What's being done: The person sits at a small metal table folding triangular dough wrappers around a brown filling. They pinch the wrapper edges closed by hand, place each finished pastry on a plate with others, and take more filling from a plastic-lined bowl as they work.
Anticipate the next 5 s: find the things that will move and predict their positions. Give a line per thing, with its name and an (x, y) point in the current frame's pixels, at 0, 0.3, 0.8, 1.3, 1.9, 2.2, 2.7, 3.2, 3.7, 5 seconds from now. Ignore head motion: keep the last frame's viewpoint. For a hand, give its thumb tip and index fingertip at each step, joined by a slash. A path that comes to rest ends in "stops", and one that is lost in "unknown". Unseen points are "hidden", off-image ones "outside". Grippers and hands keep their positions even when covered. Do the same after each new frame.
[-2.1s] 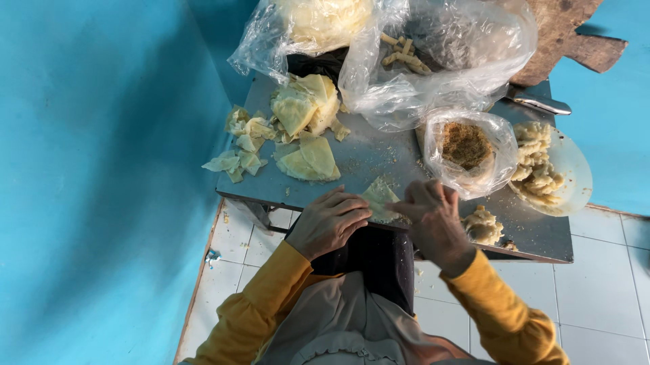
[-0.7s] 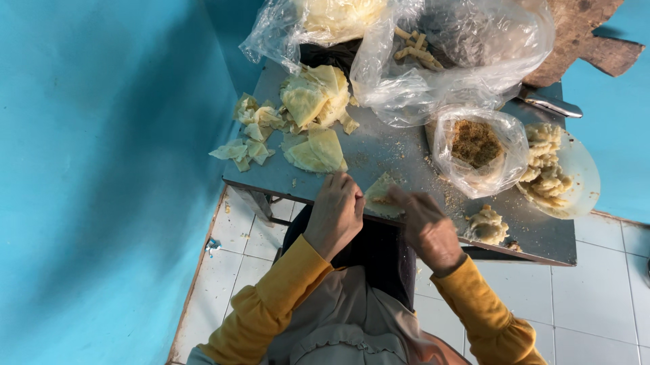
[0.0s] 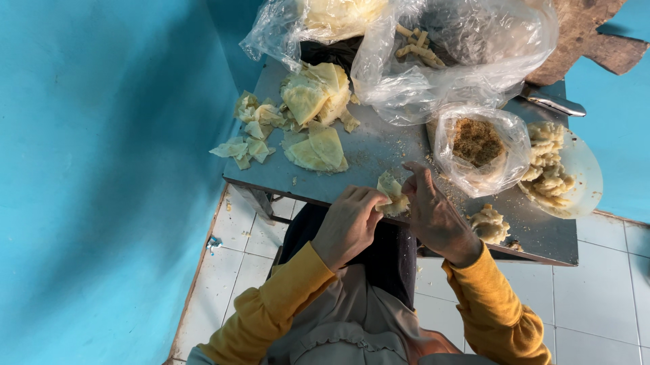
triangular dough wrapper: (392, 195) (386, 186) (386, 182) (383, 185) (385, 178) (384, 181) hidden hidden hidden hidden
triangular dough wrapper: hidden hidden hidden hidden hidden hidden hidden hidden (339, 142) (385, 187)
left hand: (378, 212)/(383, 200) (376, 205)/(379, 199) (373, 206)/(378, 194) (376, 186)/(372, 178) (376, 197)/(378, 185) (380, 205)/(379, 181) (309, 140)/(307, 116) (307, 148)/(308, 123) (307, 150)/(319, 126) (384, 175)/(383, 172)
right hand: (414, 196)/(408, 163) (397, 210)/(398, 175) (395, 197)/(392, 159) (397, 187)/(395, 145) (393, 188)/(398, 153) (389, 199)/(394, 161) (393, 160)/(396, 116) (344, 152)/(340, 116) (357, 148)/(354, 102) (406, 193)/(422, 144)

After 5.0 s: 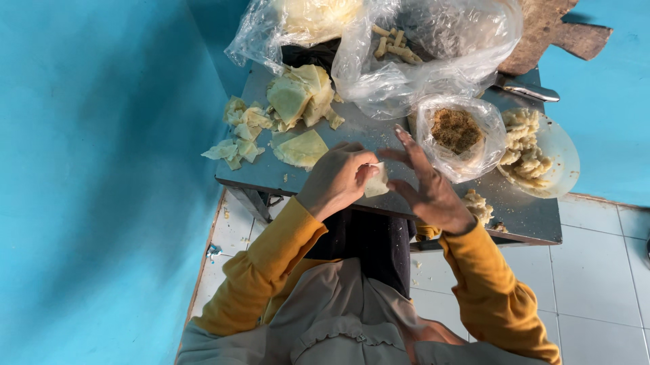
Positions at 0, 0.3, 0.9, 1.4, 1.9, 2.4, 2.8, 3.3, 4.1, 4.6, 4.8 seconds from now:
triangular dough wrapper: (375, 180) (399, 162) (382, 195) (384, 200) (385, 201) (386, 200) (389, 198) (389, 198) (387, 199) (385, 198) (382, 197)
left hand: (373, 169)/(372, 166) (386, 167)/(388, 165) (366, 209)/(368, 202) (367, 215)/(372, 205) (372, 218)/(377, 209) stops
right hand: (396, 184)/(405, 135) (417, 153)/(410, 142) (485, 260)/(466, 225) (477, 242)/(450, 224) (400, 204)/(386, 175) (394, 210)/(379, 182) (400, 210)/(395, 179) (400, 206)/(395, 179) (401, 215)/(391, 188) (406, 211)/(390, 178) (402, 205)/(393, 187)

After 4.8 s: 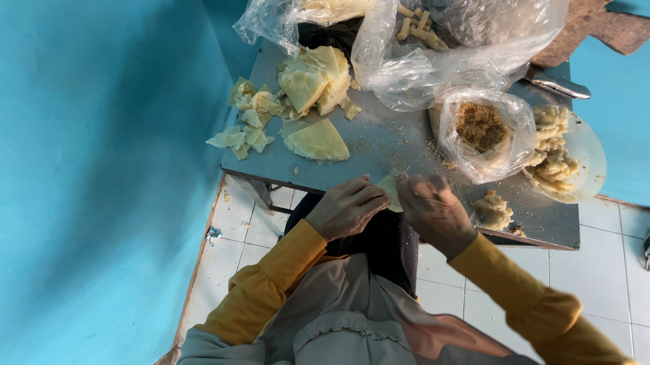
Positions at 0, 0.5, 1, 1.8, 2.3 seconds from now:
right hand: (411, 199)/(404, 181) (415, 209)/(397, 182) (479, 132)/(477, 112) (386, 192)/(390, 176) (413, 208)/(404, 184)

